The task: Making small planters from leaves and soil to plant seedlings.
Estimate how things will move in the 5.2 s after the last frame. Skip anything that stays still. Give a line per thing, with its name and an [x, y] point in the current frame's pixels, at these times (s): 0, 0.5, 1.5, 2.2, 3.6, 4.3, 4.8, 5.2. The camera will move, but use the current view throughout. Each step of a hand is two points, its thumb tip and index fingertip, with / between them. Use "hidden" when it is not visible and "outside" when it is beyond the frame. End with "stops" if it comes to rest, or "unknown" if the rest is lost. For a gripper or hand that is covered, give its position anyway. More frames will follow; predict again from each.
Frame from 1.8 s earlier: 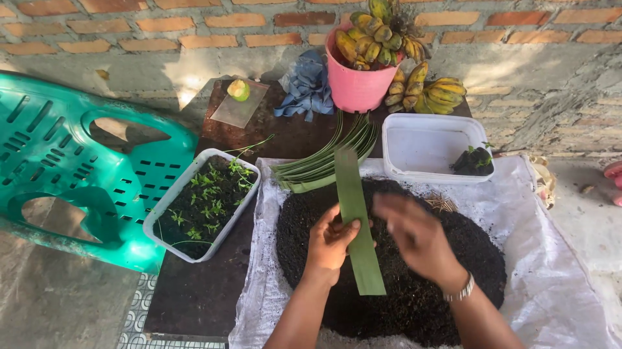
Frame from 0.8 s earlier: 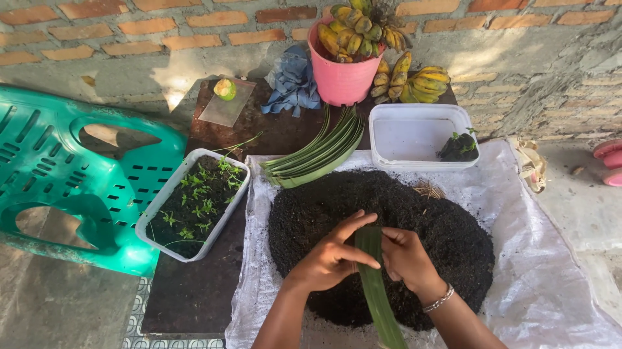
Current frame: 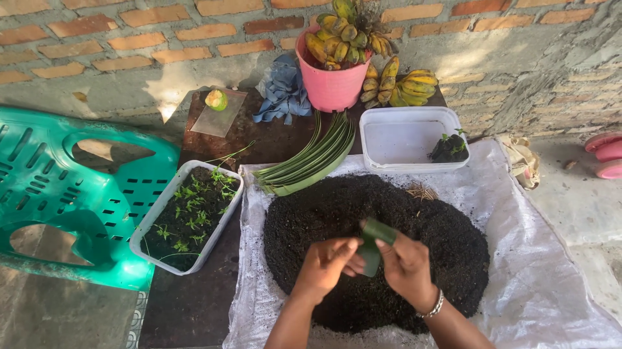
green leaf strip for a planter: [375, 238] [363, 251] [357, 231] [368, 228] [370, 236] [360, 237] [365, 243] [381, 247]
left hand: [352, 243]/[359, 246] [362, 255]/[356, 225] [354, 234]/[362, 230] [366, 249]/[365, 230] [362, 248]/[345, 210] [357, 240]/[348, 222] [361, 251]/[357, 223] [376, 259]/[366, 219]
right hand: [378, 239]/[374, 227] [359, 270]/[359, 245] [360, 267]/[356, 259] [362, 255]/[361, 240] [379, 246]/[390, 234] [371, 251]/[388, 227] [369, 261]/[364, 239] [369, 270]/[371, 227]

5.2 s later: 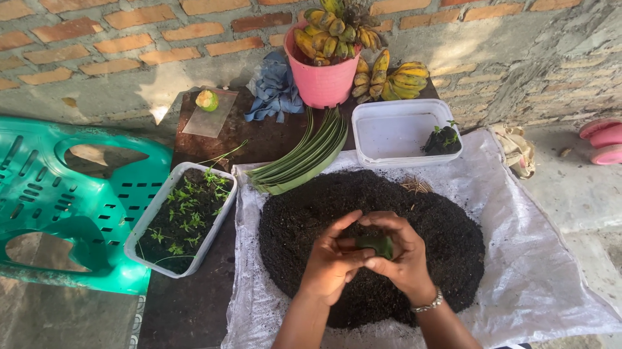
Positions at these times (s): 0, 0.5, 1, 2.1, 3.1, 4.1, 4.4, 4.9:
green leaf strip for a planter: [374, 243] [392, 239] [351, 237] [353, 238] [387, 259] [358, 242] [366, 245] [361, 237]
left hand: [369, 255]/[359, 216] [376, 251]/[358, 211] [344, 236]/[332, 203] [351, 245]/[336, 208] [363, 252]/[366, 222] [354, 243]/[338, 211] [363, 246]/[346, 214] [360, 243]/[342, 210]
right hand: [362, 266]/[363, 224] [372, 228]/[383, 238] [391, 240]/[386, 226] [369, 241]/[371, 231] [382, 246]/[385, 254] [433, 201]/[433, 194] [426, 190]/[428, 185] [400, 211]/[398, 207]

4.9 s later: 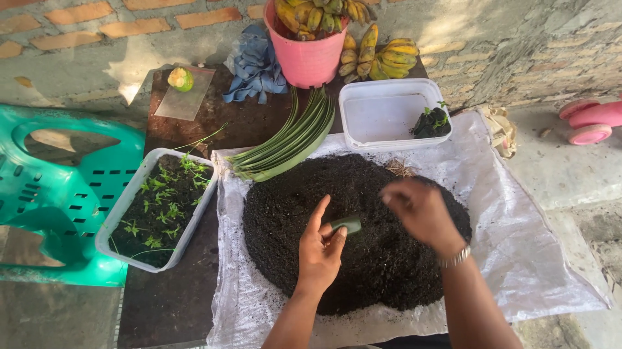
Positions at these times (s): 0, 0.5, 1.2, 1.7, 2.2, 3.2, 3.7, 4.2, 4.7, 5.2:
green leaf strip for a planter: [346, 226] [336, 224] [346, 225] [346, 226] [345, 229] [343, 225] [345, 226] [334, 224] [329, 230] [331, 235]
thin wooden pin: [385, 197] [344, 228] hidden hidden hidden hidden hidden hidden hidden [337, 235]
left hand: [345, 232]/[326, 198] [335, 235]/[314, 200] [340, 237]/[334, 200] [338, 241]/[341, 203] [338, 240]/[337, 200] [337, 237]/[335, 201] [338, 239]/[336, 200] [333, 234]/[322, 204] [328, 239]/[318, 209] [326, 239]/[318, 208]
right hand: [386, 198]/[383, 194] [354, 235]/[349, 225] [357, 238]/[349, 228] [355, 242]/[346, 236] [355, 234]/[352, 228] [345, 235]/[352, 232] [350, 237]/[351, 232] [349, 235]/[350, 231] [349, 237]/[343, 231] [346, 234]/[345, 234]

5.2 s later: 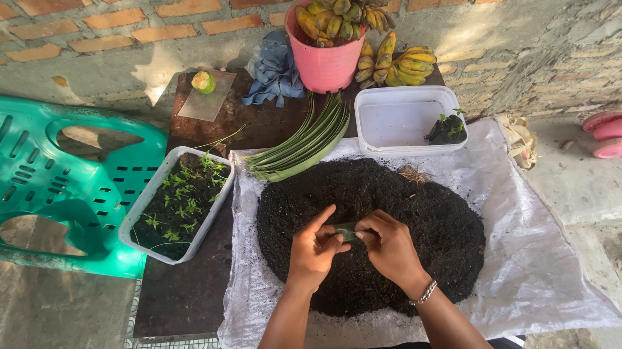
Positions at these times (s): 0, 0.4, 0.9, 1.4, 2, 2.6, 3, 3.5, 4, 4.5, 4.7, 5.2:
green leaf strip for a planter: [347, 233] [346, 233] [348, 231] [347, 231] [349, 228] [368, 234] [365, 232] [361, 229] [347, 236] [354, 231] stops
left hand: [342, 236]/[335, 206] [342, 236]/[335, 206] [343, 234]/[335, 203] [345, 234]/[337, 204] [347, 235]/[332, 201] [350, 234]/[354, 208] [355, 245]/[351, 212] [354, 245]/[351, 230] [364, 243]/[358, 226] [370, 241]/[361, 220] [368, 238]/[359, 225] [365, 244]/[359, 225]
right hand: [361, 233]/[361, 232] [363, 235]/[359, 229] [362, 233]/[363, 226] [370, 234]/[363, 228] [359, 229]/[363, 224] [339, 239]/[345, 230] [336, 235]/[347, 227] [334, 228]/[348, 223] [378, 229]/[402, 204] [383, 226]/[398, 221] [386, 221]/[400, 233] [365, 179]/[368, 185]

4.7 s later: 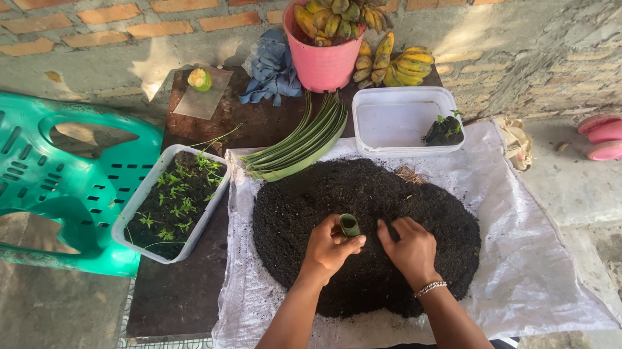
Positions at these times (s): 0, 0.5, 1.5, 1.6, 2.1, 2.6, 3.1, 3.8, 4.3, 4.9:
green leaf strip for a planter: [349, 226] [352, 229] [350, 227] [350, 228] [346, 227] [342, 226] [342, 228] [332, 232] [324, 231] [322, 227]
left hand: [362, 239]/[353, 227] [359, 245]/[353, 226] [356, 241]/[354, 226] [356, 240]/[355, 228] [354, 241]/[353, 227] [349, 240]/[349, 224] [348, 241]/[349, 222] [340, 244]/[338, 223] [331, 242]/[329, 222] [330, 242]/[327, 225]
right hand: [380, 222]/[394, 235] [360, 180]/[363, 186] [363, 183]/[357, 190] [361, 184]/[355, 191] [366, 224]/[349, 191] [356, 239]/[345, 223] [353, 238]/[346, 232] [367, 223]/[352, 215] [353, 237]/[346, 211] [331, 218]/[322, 210]

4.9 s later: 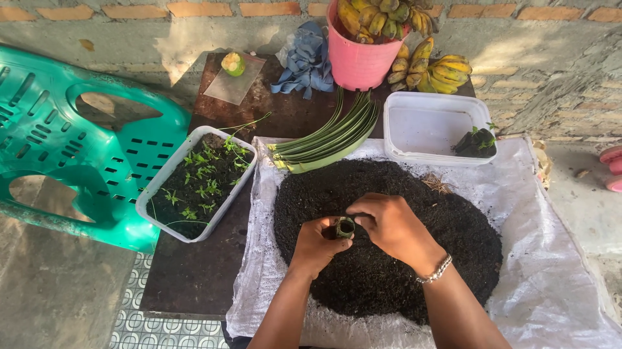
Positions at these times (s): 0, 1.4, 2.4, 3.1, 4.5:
green leaf strip for a planter: [344, 228] [306, 221] [295, 218] [295, 220] [325, 220]
small green seedling: hidden hidden hidden [221, 161] [325, 207]
left hand: [351, 244]/[349, 226] [315, 235]/[310, 218] [302, 230]/[299, 215] [303, 232]/[298, 217] [331, 235]/[328, 216]
right hand: [359, 220]/[352, 210] [311, 200]/[313, 195] [229, 166]/[225, 155] [225, 164]/[225, 160] [334, 215]/[332, 205]

